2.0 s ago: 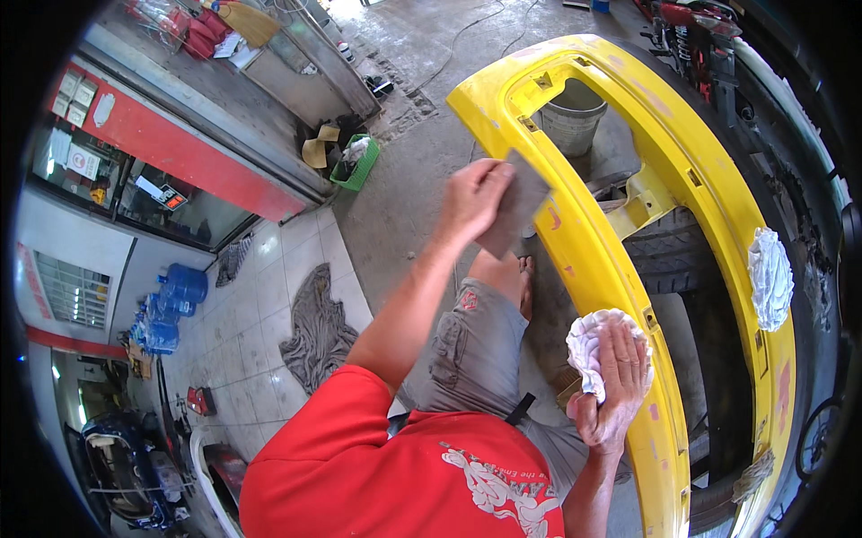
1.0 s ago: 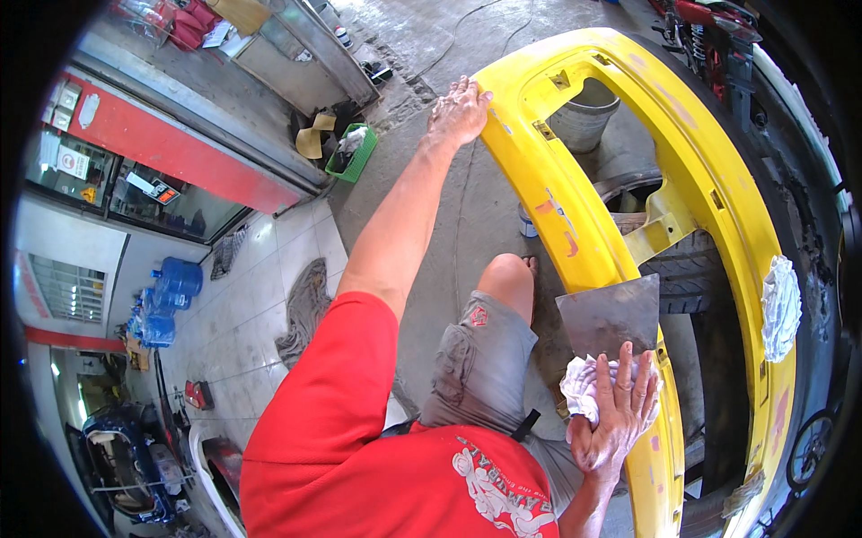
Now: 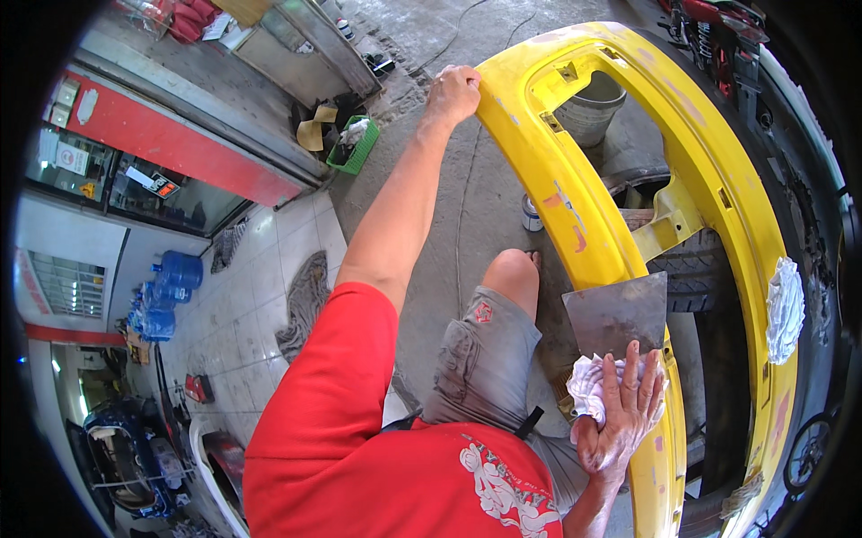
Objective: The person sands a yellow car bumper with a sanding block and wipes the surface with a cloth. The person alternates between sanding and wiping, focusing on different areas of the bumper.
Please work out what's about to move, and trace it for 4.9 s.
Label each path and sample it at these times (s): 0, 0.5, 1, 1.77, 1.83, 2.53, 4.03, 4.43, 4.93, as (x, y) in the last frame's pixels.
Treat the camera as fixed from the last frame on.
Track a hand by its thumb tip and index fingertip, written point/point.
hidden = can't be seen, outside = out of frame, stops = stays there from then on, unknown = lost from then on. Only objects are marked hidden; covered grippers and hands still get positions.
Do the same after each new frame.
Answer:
flat gray metal scraper: (617, 316) (617, 317) (618, 316) (618, 316) (618, 316) (617, 312) (714, 486) (723, 478) (690, 363)
pink-stained white cloth: (609, 387) (608, 388) (609, 387) (612, 386) (612, 386) (608, 385) (664, 534) outside outside
dirty brown rag: (742, 495) (742, 495) (742, 495) (742, 495) (742, 495) (742, 495) (744, 505) (740, 498) (698, 386)
left hand: (474, 77)/(477, 78) (485, 86)/(487, 84) (481, 89)/(476, 79) (505, 101)/(479, 81) (508, 101)/(478, 81) (556, 179)/(550, 150) (733, 494)/(751, 502) (750, 480)/(750, 488) (716, 370)/(717, 377)
right hand: (591, 414)/(608, 358) (592, 415)/(610, 357) (593, 413)/(609, 359) (595, 413)/(613, 356) (595, 413)/(613, 356) (587, 414)/(607, 357) (642, 534)/(678, 524) outside outside

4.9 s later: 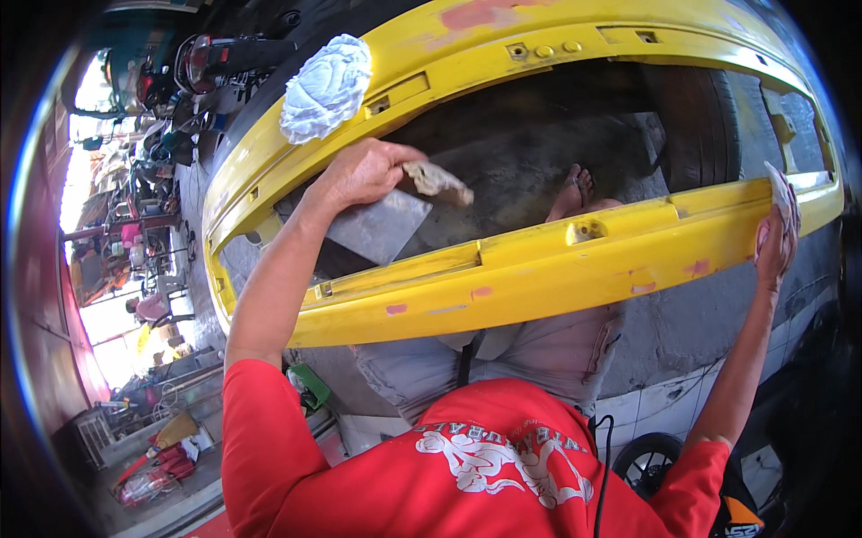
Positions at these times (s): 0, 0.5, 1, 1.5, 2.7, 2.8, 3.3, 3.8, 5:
flat gray metal scraper: (380, 225) (373, 227) (345, 150) (264, 217) (264, 370) (264, 370) (254, 353) (281, 280) (299, 359)
pink-stained white cloth: (783, 206) (790, 154) (434, 85) (432, 72) (428, 73) (371, 102) (343, 109) (510, 36) (540, 20)
bluish-white crumpled cloth: (326, 89) (326, 89) (338, 72) (255, 156) (213, 193) stops
dirty brown rag: (438, 183) (441, 157) (443, 135) stops
left hand: (401, 174)/(424, 160) (387, 167)/(383, 141) (337, 100)/(329, 74) (256, 180)/(248, 161) (234, 328)/(245, 315) (236, 326)/(247, 313) (218, 313)/(243, 303) (255, 229)/(261, 238) (276, 305)/(285, 309)
right hand: (775, 211)/(779, 193) (793, 152)/(786, 144) (418, 118)/(405, 94) (428, 95)/(409, 83) (424, 86)/(405, 77) (371, 115)/(356, 110) (341, 131)/(337, 120) (483, 39)/(495, 22) (507, 37)/outside

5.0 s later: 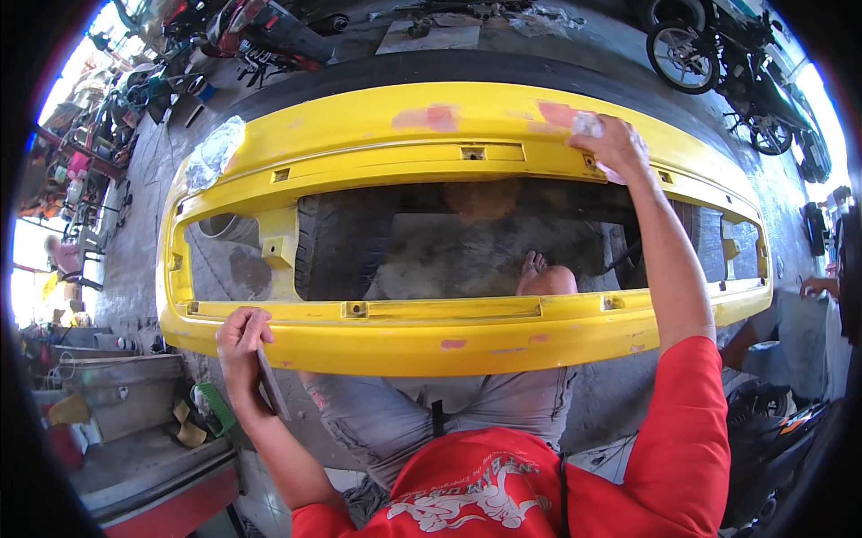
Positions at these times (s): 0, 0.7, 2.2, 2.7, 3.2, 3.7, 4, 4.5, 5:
flat gray metal scraper: (272, 382) (259, 385) (263, 378) (255, 373) (241, 371) (233, 365) (235, 365) (240, 371) (245, 383)
pink-stained white cloth: (595, 137) (639, 164) (667, 178) (606, 153) (659, 165) (671, 170) (673, 177) (667, 174) (682, 176)
left hand: (259, 311)/(266, 319) (251, 310)/(263, 319) (254, 308)/(257, 318) (246, 301)/(251, 311) (239, 303)/(246, 311) (227, 297)/(236, 304) (227, 297)/(237, 304) (234, 300)/(244, 308) (235, 308)/(248, 318)
right hand: (570, 141)/(594, 119) (617, 154)/(625, 146) (638, 152)/(641, 156) (546, 142)/(575, 130) (626, 152)/(648, 149) (649, 157)/(665, 157) (647, 159)/(666, 160) (647, 160)/(665, 161) (670, 164)/(677, 156)

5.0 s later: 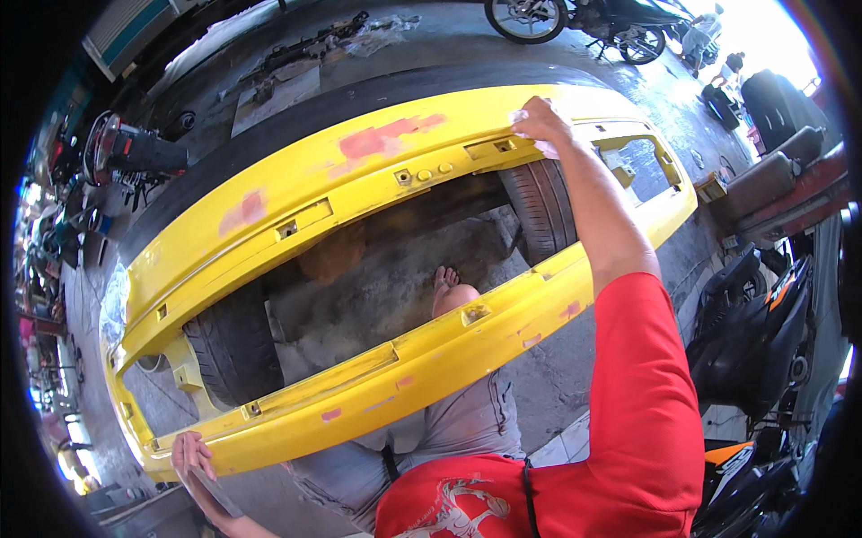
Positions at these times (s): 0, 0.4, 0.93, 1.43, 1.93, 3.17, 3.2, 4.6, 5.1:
flat gray metal scraper: (215, 494) (216, 498) (215, 497) (228, 494) (168, 320) (154, 313) stops
pink-stained white cloth: (537, 130) (566, 138) (531, 121) (456, 161) (351, 196) (415, 301) (413, 300) (401, 333) (401, 337)
gold rectangular tin can: hidden hidden hidden hidden (385, 421) (419, 381) (419, 380) (394, 372) (397, 378)
left hand: (182, 435)/(196, 438) (181, 440)/(195, 440) (186, 441)/(195, 439) (189, 435)/(202, 437) (134, 307)/(150, 322) (419, 406)/(401, 367) (418, 407)/(401, 367) (398, 401)/(399, 373) (401, 395)/(400, 374)
right hand: (519, 125)/(525, 113) (536, 123)/(550, 111) (504, 97)/(507, 99) (421, 167)/(420, 155) (345, 165)/(334, 177) (447, 326)/(430, 328) (445, 323)/(428, 325) (414, 306)/(391, 318) (406, 317)/(390, 330)

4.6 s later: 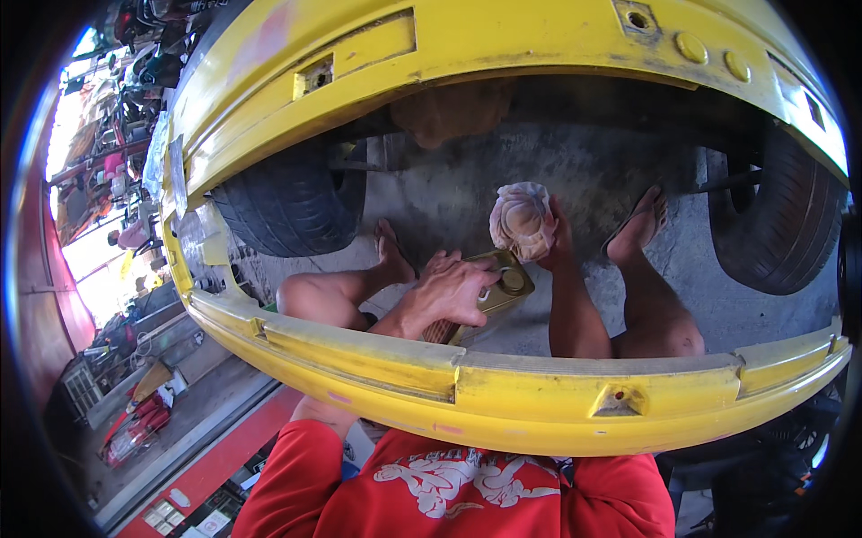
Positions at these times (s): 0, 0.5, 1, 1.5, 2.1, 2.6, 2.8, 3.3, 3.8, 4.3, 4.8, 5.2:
pink-stained white cloth: (523, 221) (520, 225) (522, 230) (520, 238) (518, 243) (558, 204) (562, 206) (599, 345) (790, 435) (822, 322) (823, 318) (835, 305)
gold rectangular tin can: (482, 293) (483, 300) (484, 304) (487, 306) (488, 306) (502, 256) (493, 240) (502, 238) (511, 236) (520, 233) stops
left hand: (473, 320)/(493, 279) (480, 313)/(494, 280) (480, 319)/(497, 285) (482, 317)/(497, 284) (483, 319)/(498, 284) (478, 287)/(498, 243) (484, 265)/(495, 221) (497, 276)/(509, 241) (496, 386)/(523, 354) (445, 502)/(499, 473) (633, 384)/(656, 300) (618, 385)/(635, 297)
right hand: (554, 194)/(518, 195) (538, 203)/(511, 208) (545, 202)/(517, 207) (533, 214)/(519, 215) (529, 215)/(516, 221) (584, 190)/(556, 177) (587, 208)/(560, 191) (650, 333)/(632, 300) (798, 453)/(814, 423) (816, 307)/(828, 298) (814, 303)/(830, 314) (829, 294)/(837, 304)

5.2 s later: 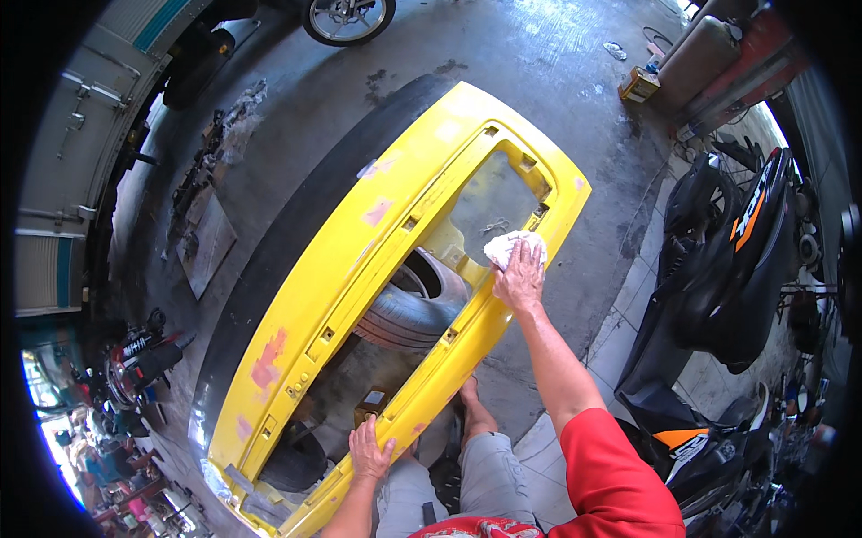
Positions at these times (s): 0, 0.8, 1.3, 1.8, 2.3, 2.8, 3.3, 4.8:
pink-stained white cloth: (516, 252) (425, 232) (465, 158) (522, 164) (530, 168) (527, 161) (441, 204) (398, 256)
left hand: (397, 441)/(372, 416) (384, 412)/(364, 389) (328, 288)/(303, 283) (322, 298)/(295, 292) (324, 298)/(296, 291) (326, 298)/(297, 292) (327, 295)/(299, 288) (342, 288)/(316, 283)
right hand: (495, 265)/(522, 242) (425, 259)/(426, 227) (449, 171)/(472, 148) (524, 179)/(525, 155) (523, 178)/(526, 154) (523, 166)/(524, 147) (454, 210)/(446, 180) (411, 258)/(391, 250)

